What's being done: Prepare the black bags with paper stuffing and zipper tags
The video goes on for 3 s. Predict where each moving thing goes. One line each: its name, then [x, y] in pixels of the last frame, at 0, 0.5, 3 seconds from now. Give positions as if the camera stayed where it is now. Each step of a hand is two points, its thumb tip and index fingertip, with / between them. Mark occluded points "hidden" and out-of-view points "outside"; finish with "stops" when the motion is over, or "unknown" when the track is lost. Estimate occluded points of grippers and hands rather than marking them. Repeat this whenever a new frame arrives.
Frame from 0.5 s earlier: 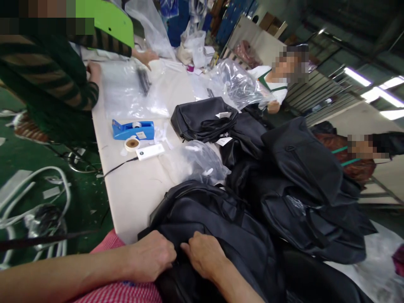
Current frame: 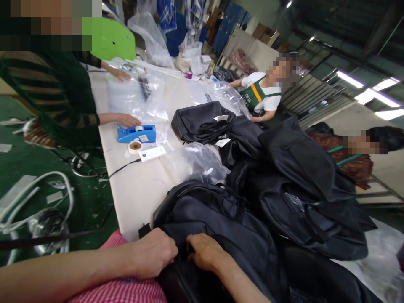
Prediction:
black backpack: [211, 242] [211, 247] outside
left hand: [168, 258]/[167, 262] [181, 247]/[176, 250] unknown
right hand: [192, 257]/[187, 251] [201, 247]/[191, 248] outside

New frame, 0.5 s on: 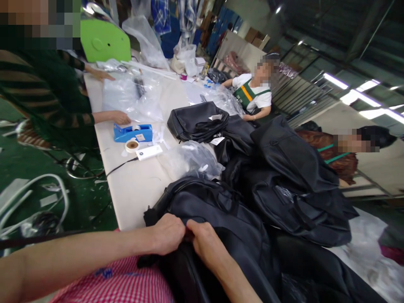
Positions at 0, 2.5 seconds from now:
black backpack: [207, 236] [232, 280]
right hand: [198, 236]/[188, 237] outside/[238, 283]

